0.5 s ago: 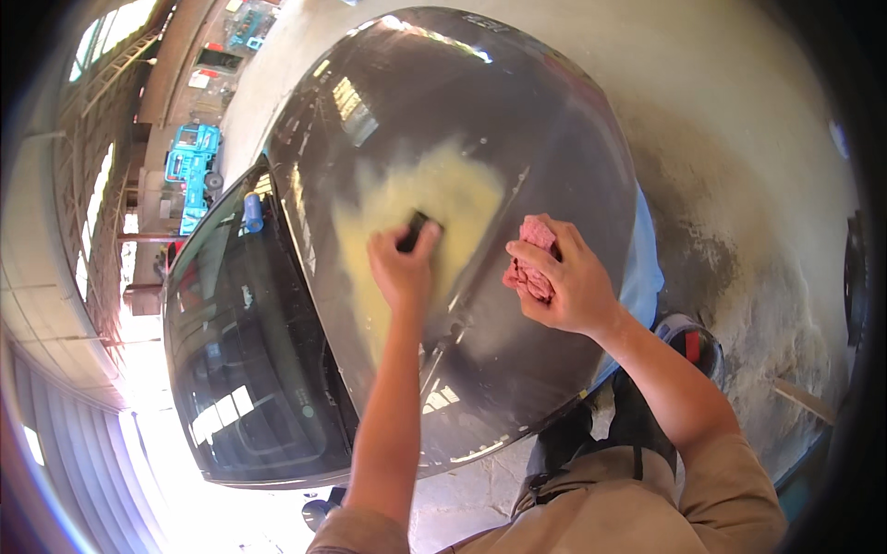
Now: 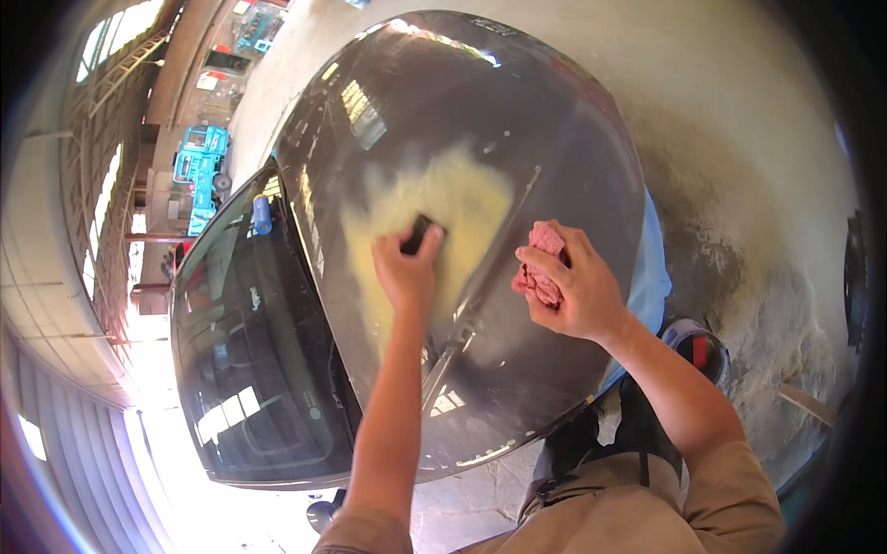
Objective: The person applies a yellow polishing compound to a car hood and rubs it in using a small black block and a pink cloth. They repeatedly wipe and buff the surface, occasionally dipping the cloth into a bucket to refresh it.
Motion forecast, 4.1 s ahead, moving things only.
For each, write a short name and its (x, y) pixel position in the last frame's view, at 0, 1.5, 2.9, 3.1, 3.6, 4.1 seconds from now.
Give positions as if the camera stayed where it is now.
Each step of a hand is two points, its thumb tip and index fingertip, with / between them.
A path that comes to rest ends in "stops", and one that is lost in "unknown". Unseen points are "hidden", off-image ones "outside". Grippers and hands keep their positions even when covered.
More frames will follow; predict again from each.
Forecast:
small black sanding block: (421, 234) (437, 231) (421, 169) (463, 225) (465, 210) (483, 192)
left hand: (440, 234)/(413, 241) (450, 232)/(422, 238) (445, 174)/(417, 181) (479, 221)/(448, 225) (482, 204)/(449, 207) (500, 188)/(466, 191)

